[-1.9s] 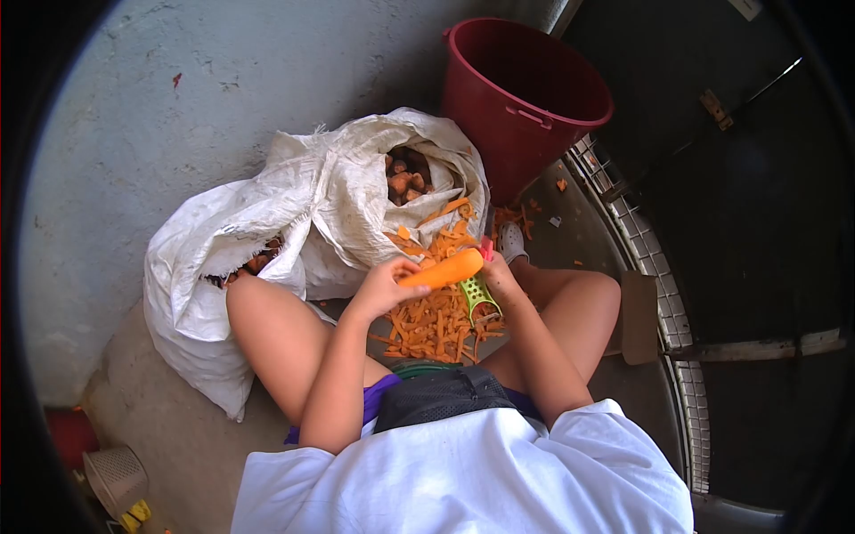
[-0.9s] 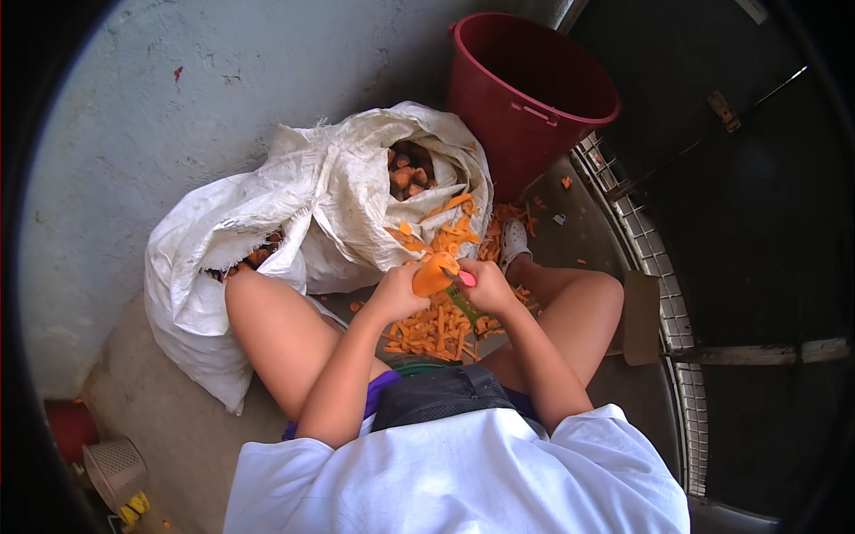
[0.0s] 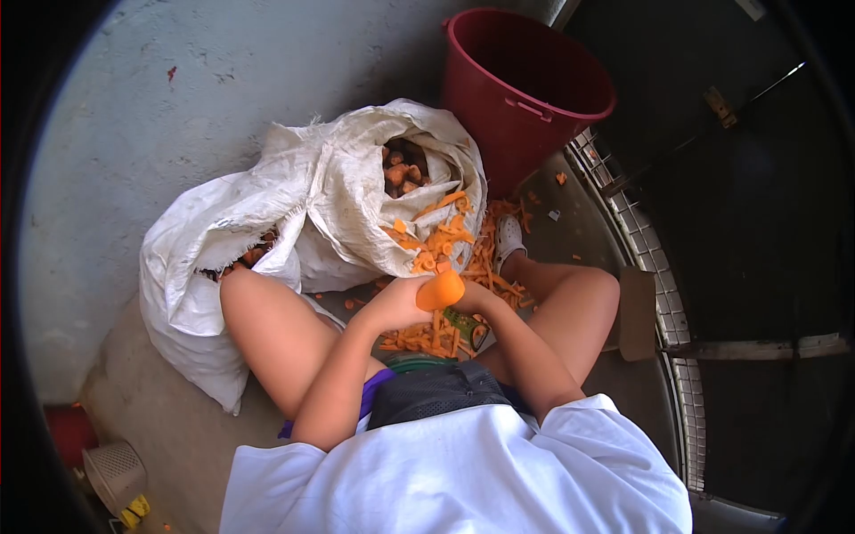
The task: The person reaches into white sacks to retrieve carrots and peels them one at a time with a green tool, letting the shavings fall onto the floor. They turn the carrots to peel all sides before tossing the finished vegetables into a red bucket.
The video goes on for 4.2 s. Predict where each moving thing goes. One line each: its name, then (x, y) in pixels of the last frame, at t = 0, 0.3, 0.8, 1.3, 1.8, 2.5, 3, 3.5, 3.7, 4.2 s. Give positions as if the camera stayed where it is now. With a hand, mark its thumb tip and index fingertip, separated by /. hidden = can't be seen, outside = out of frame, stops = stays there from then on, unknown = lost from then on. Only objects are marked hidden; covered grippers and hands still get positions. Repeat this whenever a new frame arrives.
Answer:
orange carrot: (440, 291) (432, 268) (547, 82) hidden hidden hidden hidden hidden hidden hidden
green peeler-grater: (462, 323) (467, 320) (468, 315) (463, 313) (455, 304) stops
small knife with pink handle: (455, 281) (453, 290) (451, 284) (447, 282) (439, 274) (434, 277) (443, 274) stops
white woven sack of carrots: (216, 274) (216, 274) (216, 274) (219, 251) (215, 251) (221, 270) stops
left hand: (434, 318)/(440, 290) (410, 271)/(413, 256) (332, 129)/(326, 126) (223, 202)/(211, 186) (261, 265)/(260, 265) (264, 264)/(268, 267) (253, 269)/(242, 263) (258, 272)/(256, 267) (257, 272)/(255, 268) (263, 265)/(262, 261)
right hand: (444, 300)/(446, 299) (462, 302)/(470, 308) (459, 295)/(464, 296) (452, 292)/(457, 290) (442, 287)/(448, 287) (439, 290)/(445, 288) (444, 283)/(450, 284) stops

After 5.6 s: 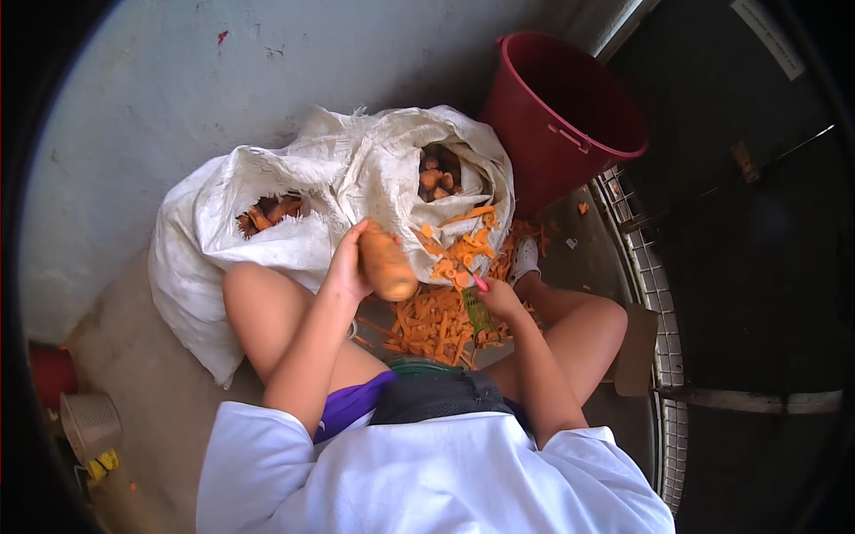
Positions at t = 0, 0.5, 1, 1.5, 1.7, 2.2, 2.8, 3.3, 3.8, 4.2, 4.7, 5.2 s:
orange carrot: (385, 262) (426, 270) (433, 270) (434, 274) (448, 279) (433, 276) (429, 263) (450, 289) (433, 281) (446, 281) (436, 281) (434, 269)
green peeler-grater: (477, 311) (497, 258) (467, 238) (442, 249) (505, 205) (442, 253) (461, 228) (514, 201) (440, 249) (508, 199) (451, 248) (471, 235)
small knife with pink handle: (477, 279) (536, 241) (505, 212) (473, 217) (537, 189) (471, 227) (503, 206) (548, 190) (471, 222) (548, 188) (484, 227) (509, 223)
left hand: (361, 219)/(385, 229) (419, 237)/(444, 244) (425, 243)/(449, 250) (434, 242)/(459, 250) (446, 252)/(464, 274) (438, 237)/(460, 249) (430, 229)/(456, 243) (449, 252)/(467, 275) (433, 238)/(456, 252) (452, 254)/(464, 275) (439, 245)/(459, 259) (432, 237)/(451, 251)
right hand: (474, 293)/(480, 290) (521, 235)/(509, 232) (481, 211)/(471, 218) (462, 215)/(459, 223) (530, 191)/(528, 195) (461, 231)/(462, 232) (484, 202)/(480, 211) (538, 188)/(536, 194) (457, 219)/(454, 222) (533, 183)/(526, 194) (477, 222)/(474, 232) (495, 213)/(489, 223)

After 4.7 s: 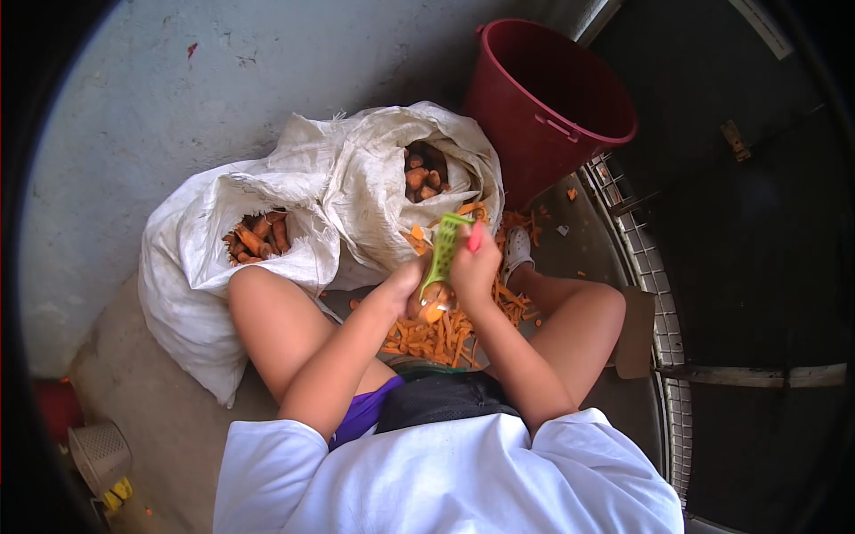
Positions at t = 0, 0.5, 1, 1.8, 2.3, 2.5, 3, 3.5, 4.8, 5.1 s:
green peeler-grater: (445, 254) (465, 239) (468, 242) (512, 210) (495, 241) (457, 257) (467, 233) (501, 216) (521, 187) (460, 243)
small knife with pink handle: (477, 230) (503, 225) (509, 224) (549, 198) (532, 223) (501, 235) (500, 212) (536, 216) (556, 174) (496, 220)
left hand: (432, 250)/(453, 262) (425, 243)/(445, 255) (426, 251)/(450, 259) (441, 259)/(456, 278) (427, 245)/(450, 258) (432, 247)/(454, 256) (433, 256)/(461, 275) (441, 250)/(466, 275) (442, 254)/(468, 281) (433, 244)/(456, 257)
right hand: (470, 225)/(468, 235) (488, 215)/(483, 226) (488, 218)/(481, 223) (532, 195)/(527, 200) (515, 217)/(508, 219) (481, 226)/(474, 232) (489, 212)/(486, 217) (527, 201)/(526, 203) (537, 170)/(529, 179) (480, 213)/(479, 227)

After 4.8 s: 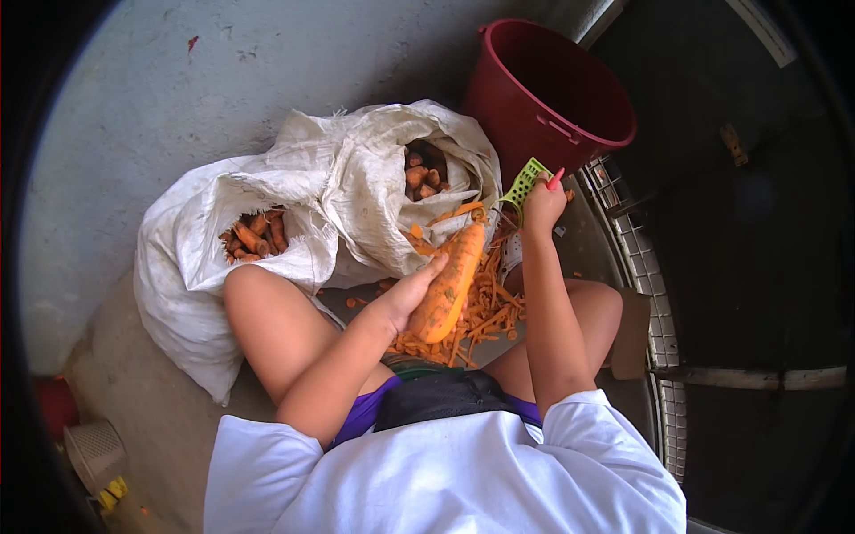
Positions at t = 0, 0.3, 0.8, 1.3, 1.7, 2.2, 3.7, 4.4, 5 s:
orange carrot: (449, 283) (434, 277) (430, 280) (441, 289) (444, 281) (436, 269) (446, 282) stops
green peeler-grater: (522, 188) (461, 244) (453, 256) (467, 234) (513, 211) (508, 246) (502, 237) (505, 253) (500, 252)
small knife with pink handle: (557, 176) (499, 221) (493, 233) (505, 214) (559, 201) (549, 233) (544, 227) (546, 244) (548, 244)
left hand: (443, 255)/(469, 282) (434, 244)/(457, 257) (433, 251)/(456, 256) (440, 261)/(462, 282) (437, 257)/(458, 282) (426, 244)/(454, 260) (438, 251)/(466, 274) (435, 257)/(457, 275) (438, 256)/(462, 271)
right hand: (539, 171)/(530, 180) (482, 214)/(481, 228) (475, 223)/(469, 231) (492, 209)/(488, 219) (542, 194)/(531, 197) (534, 220)/(525, 223) (529, 213)/(520, 216) (529, 234)/(528, 230) (530, 232)/(521, 231)

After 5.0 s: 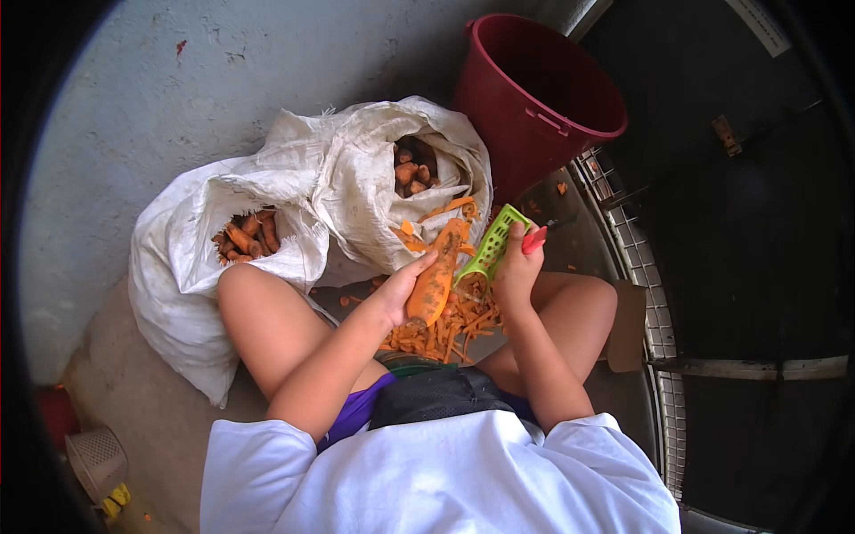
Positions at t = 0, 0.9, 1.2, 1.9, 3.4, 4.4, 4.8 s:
orange carrot: (436, 274) (448, 285) (429, 284) (431, 273) (435, 281) (420, 265) (436, 277)
green peeler-grater: (490, 244) (528, 199) (440, 259) (486, 213) (512, 201) (456, 300) (471, 274)
small knife with pink handle: (538, 235) (568, 197) (478, 239) (531, 204) (550, 195) (443, 270) (470, 246)
left hand: (428, 250)/(453, 265) (438, 258)/(462, 277) (425, 247)/(450, 252) (424, 249)/(442, 264) (425, 258)/(445, 277) (406, 251)/(431, 261) (424, 262)/(447, 278)
right hand: (520, 223)/(510, 222) (556, 184)/(546, 191) (463, 230)/(461, 233) (517, 194)/(507, 203) (536, 187)/(529, 193) (459, 281)/(461, 277) (481, 260)/(483, 261)

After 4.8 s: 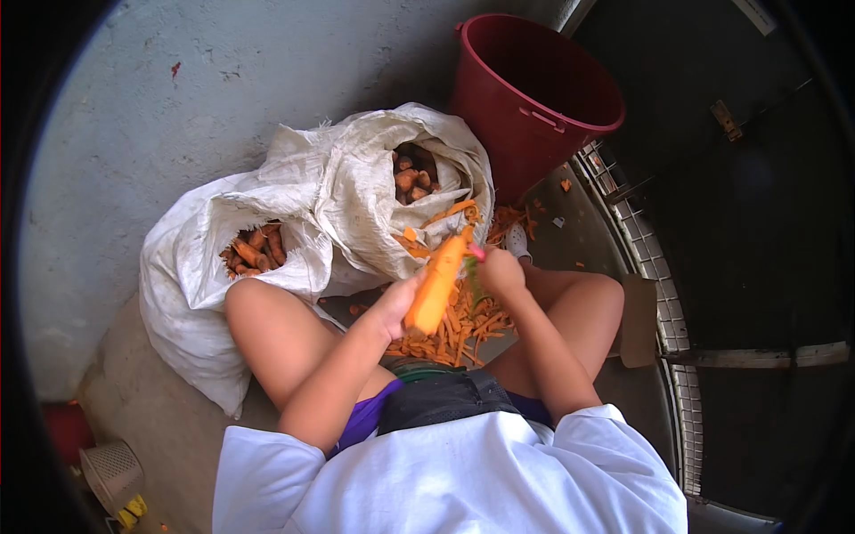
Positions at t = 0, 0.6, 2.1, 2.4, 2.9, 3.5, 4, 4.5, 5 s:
orange carrot: (437, 283) (427, 278) (431, 289) (432, 291) (444, 291) (442, 283) (437, 286) (437, 303) (448, 302)
green peeler-grater: (474, 278) (467, 306) (434, 262) (437, 257) (468, 218) (504, 247) (492, 276) (440, 276) (472, 235)
small knife with pink handle: (472, 250) (456, 276) (462, 232) (464, 228) (494, 196) (522, 217) (521, 253) (472, 245) (503, 212)
left hand: (424, 269)/(448, 283) (417, 260)/(440, 273) (426, 264)/(444, 265) (426, 261)/(448, 269) (431, 270)/(455, 285) (449, 306)/(438, 274) (433, 266)/(454, 281) (425, 267)/(451, 271) (437, 273)/(462, 289)
right hand: (483, 263)/(486, 263) (471, 286)/(474, 283) (451, 233)/(451, 239) (457, 231)/(458, 239) (488, 199)/(489, 203) (511, 226)/(510, 228) (506, 248)/(499, 255) (457, 245)/(457, 251) (495, 215)/(493, 217)

